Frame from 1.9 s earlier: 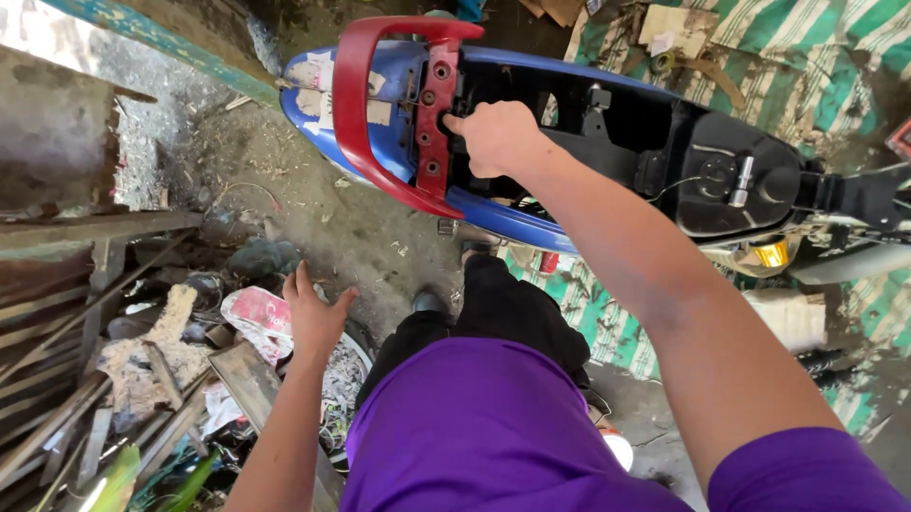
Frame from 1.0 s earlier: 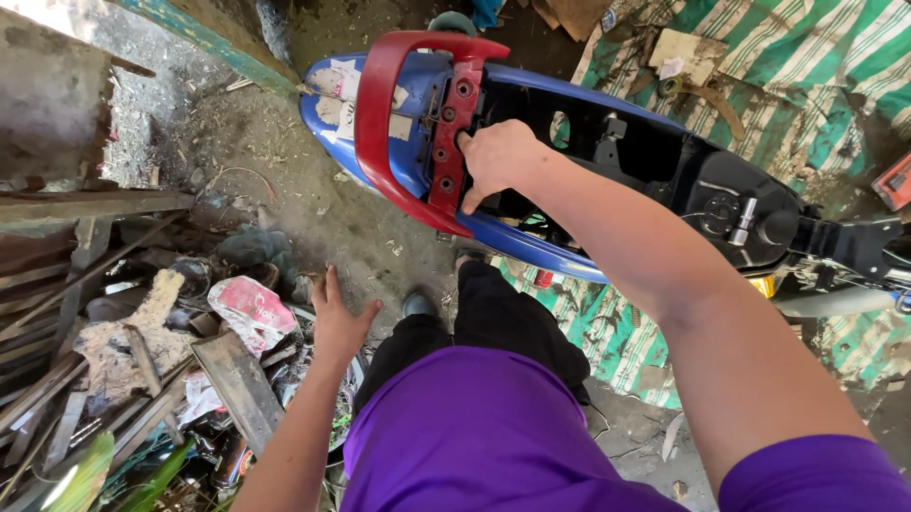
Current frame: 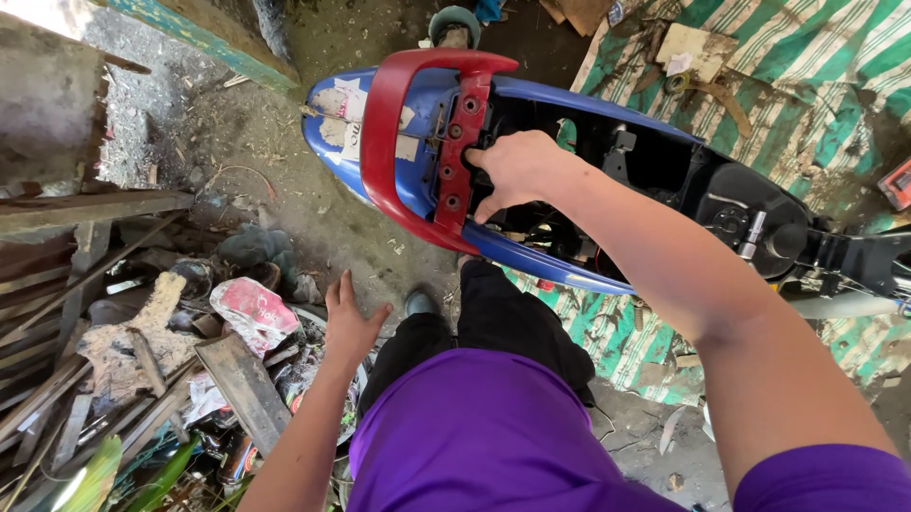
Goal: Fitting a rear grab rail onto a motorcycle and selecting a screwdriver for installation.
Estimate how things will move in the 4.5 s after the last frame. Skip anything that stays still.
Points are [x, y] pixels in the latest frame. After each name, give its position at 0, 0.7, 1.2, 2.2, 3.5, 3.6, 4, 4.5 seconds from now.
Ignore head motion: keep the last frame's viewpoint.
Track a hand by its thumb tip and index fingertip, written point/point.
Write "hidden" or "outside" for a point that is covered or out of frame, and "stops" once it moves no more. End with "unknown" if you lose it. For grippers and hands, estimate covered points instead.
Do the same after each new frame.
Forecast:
left hand: [389, 305]/[346, 272] [397, 303]/[362, 272] [395, 302]/[364, 276] [462, 255]/[477, 273] [475, 275]/[490, 286] [474, 275]/[489, 285] [476, 273]/[491, 284] [468, 270]/[481, 256]
right hand: [472, 227]/[475, 157] [462, 227]/[476, 157] [481, 203]/[474, 161] [504, 221]/[487, 187] [488, 169]/[492, 168] [486, 170]/[490, 169] [464, 164]/[481, 176] [500, 180]/[481, 163]

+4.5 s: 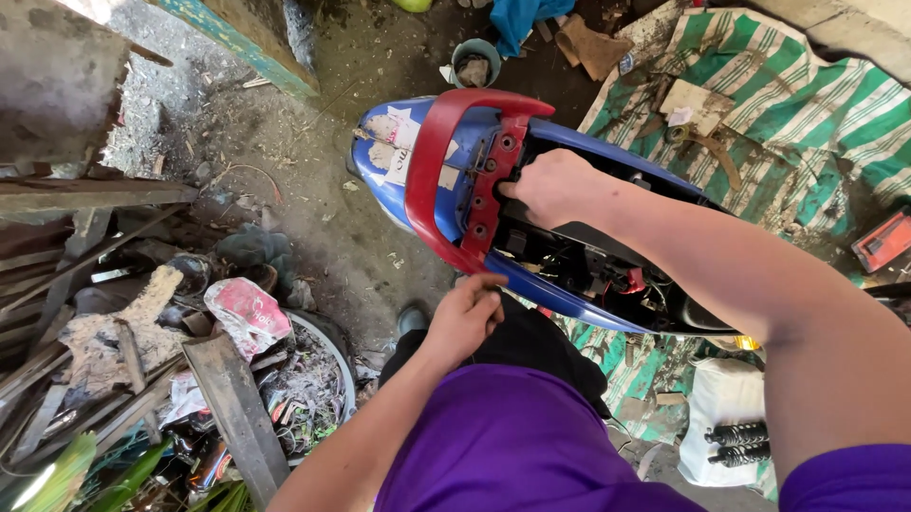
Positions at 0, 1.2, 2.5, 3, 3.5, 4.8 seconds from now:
left hand: [495, 296]/[507, 284] [511, 214]/[503, 218] [505, 244]/[498, 246] [506, 241]/[500, 241] [499, 305]/[511, 288] [456, 255]/[434, 263]
right hand: [530, 213]/[512, 195] [526, 203]/[522, 202] [521, 206]/[516, 203] [511, 198]/[516, 204] [510, 205]/[518, 209] [526, 238]/[528, 227]

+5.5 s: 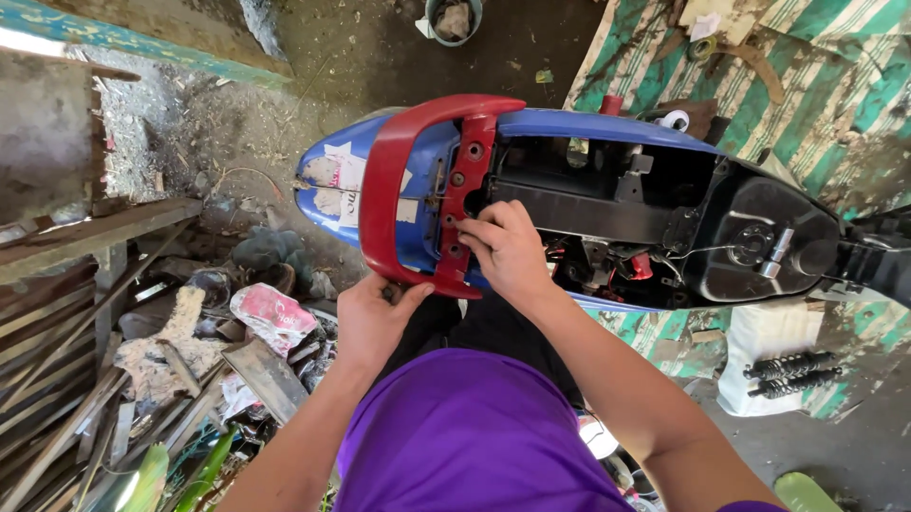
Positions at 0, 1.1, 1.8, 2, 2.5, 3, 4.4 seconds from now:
left hand: [428, 286]/[399, 301] [398, 250]/[380, 260] [394, 249]/[379, 257] [381, 257]/[379, 260] [388, 261]/[382, 253] [388, 262]/[381, 256] [371, 256]/[384, 251]
right hand: [463, 233]/[461, 227] [454, 222]/[456, 216] [454, 219]/[452, 214] [454, 221]/[452, 216] [455, 222]/[452, 216] [451, 225]/[448, 212] [460, 228]/[453, 217]

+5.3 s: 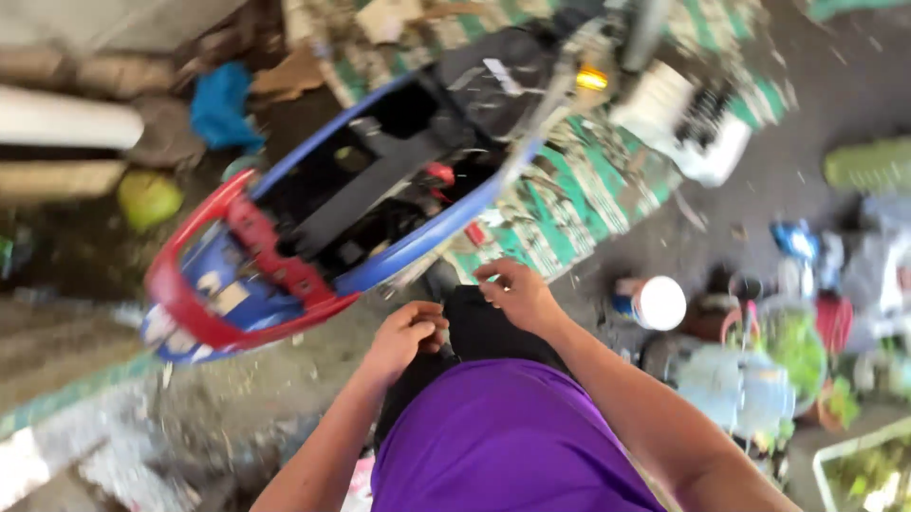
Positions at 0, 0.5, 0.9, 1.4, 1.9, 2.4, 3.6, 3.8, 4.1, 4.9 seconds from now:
left hand: [434, 326]/[441, 311] [560, 291]/[569, 287] [772, 248]/[772, 252] [861, 143]/[855, 156] outside outside outside outside outside outside
right hand: [486, 285]/[477, 272] [643, 282]/[639, 296] [782, 274]/[777, 248] [883, 216]/[865, 210] outside outside outside outside outside outside

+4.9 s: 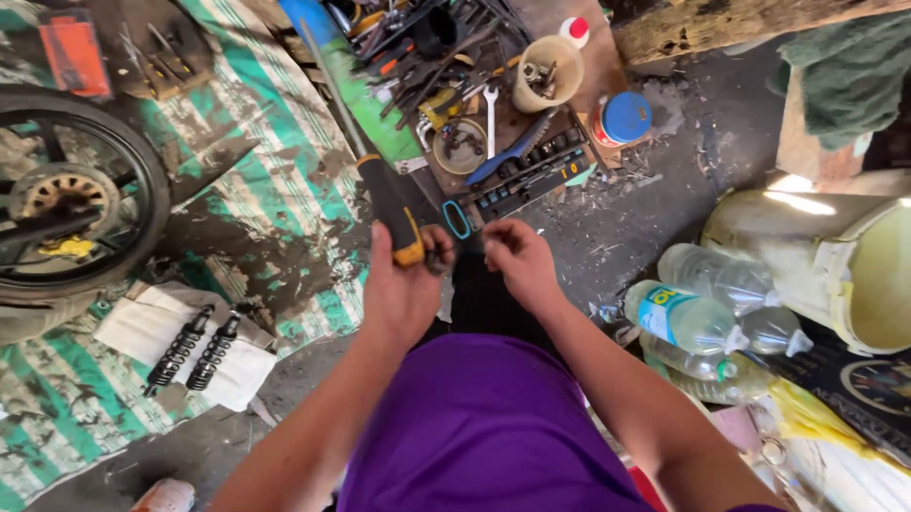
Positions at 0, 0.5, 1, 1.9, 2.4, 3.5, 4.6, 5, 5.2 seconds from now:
long screwdriver with black and orange handle: [367, 161] [354, 209] [352, 227] [337, 250] [310, 320] [208, 459] [296, 287] [296, 253] [307, 245]
small metal bolts: [436, 262] [435, 281] [437, 282] [424, 289] hidden hidden hidden hidden hidden
left hand: [373, 224]/[427, 246] [372, 272]/[423, 274] [369, 279]/[420, 277] [366, 296]/[410, 286] [359, 344]/[392, 328] [259, 467]/[298, 449] [343, 299]/[383, 281] [364, 259]/[385, 248] [377, 242]/[358, 220]
right hand: [489, 245]/[485, 232] [563, 164]/[553, 160] [566, 153]/[564, 147] [442, 268]/[433, 264] [404, 343]/[400, 339] [322, 433]/[322, 422] [421, 300]/[412, 297] [425, 261]/[421, 260] [433, 221]/[430, 223]

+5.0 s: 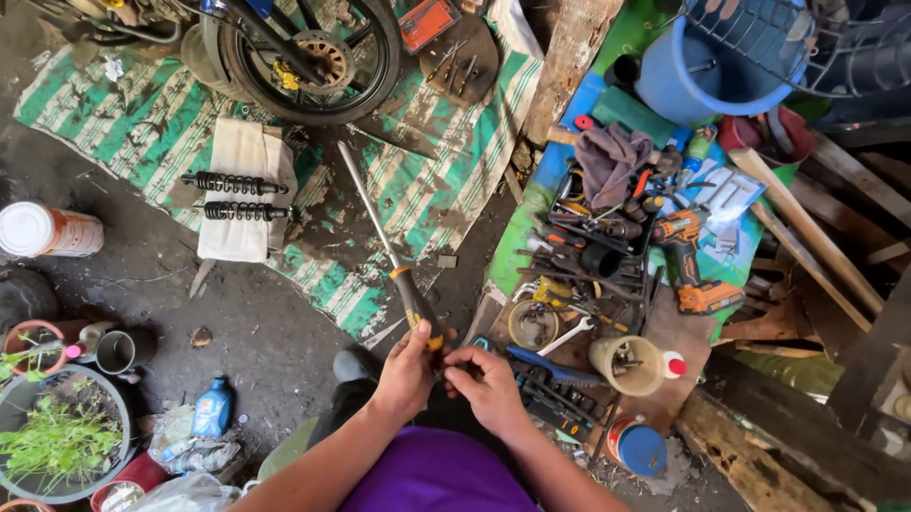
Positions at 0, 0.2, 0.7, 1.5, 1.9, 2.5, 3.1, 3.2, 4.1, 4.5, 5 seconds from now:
long screwdriver with black and orange handle: [399, 270] [416, 282] [461, 298] [463, 298] [453, 313] [403, 325] [369, 341] [365, 344] [438, 336] [482, 326] [527, 328]
small metal bolts: hidden hidden hidden hidden [470, 375] [436, 370] [404, 384] [400, 388] [463, 388] hidden hidden
left hand: [424, 324]/[439, 333] [452, 336]/[454, 305] [502, 337]/[496, 334] [495, 339]/[481, 334] [477, 362]/[467, 351] [427, 373]/[412, 360] [397, 387]/[384, 375] [394, 388]/[382, 377] [457, 390]/[449, 373] [498, 375]/[490, 363] [519, 369]/[514, 357]
right hand: [448, 371]/[447, 367] [482, 358]/[479, 356] [504, 336]/[501, 336] [495, 355]/[497, 348] [482, 365]/[485, 361] [467, 398]/[465, 393] [523, 384]/[529, 375] [528, 380]/[535, 373] [557, 404]/[560, 399] [551, 390]/[549, 384] [543, 392]/[542, 387]

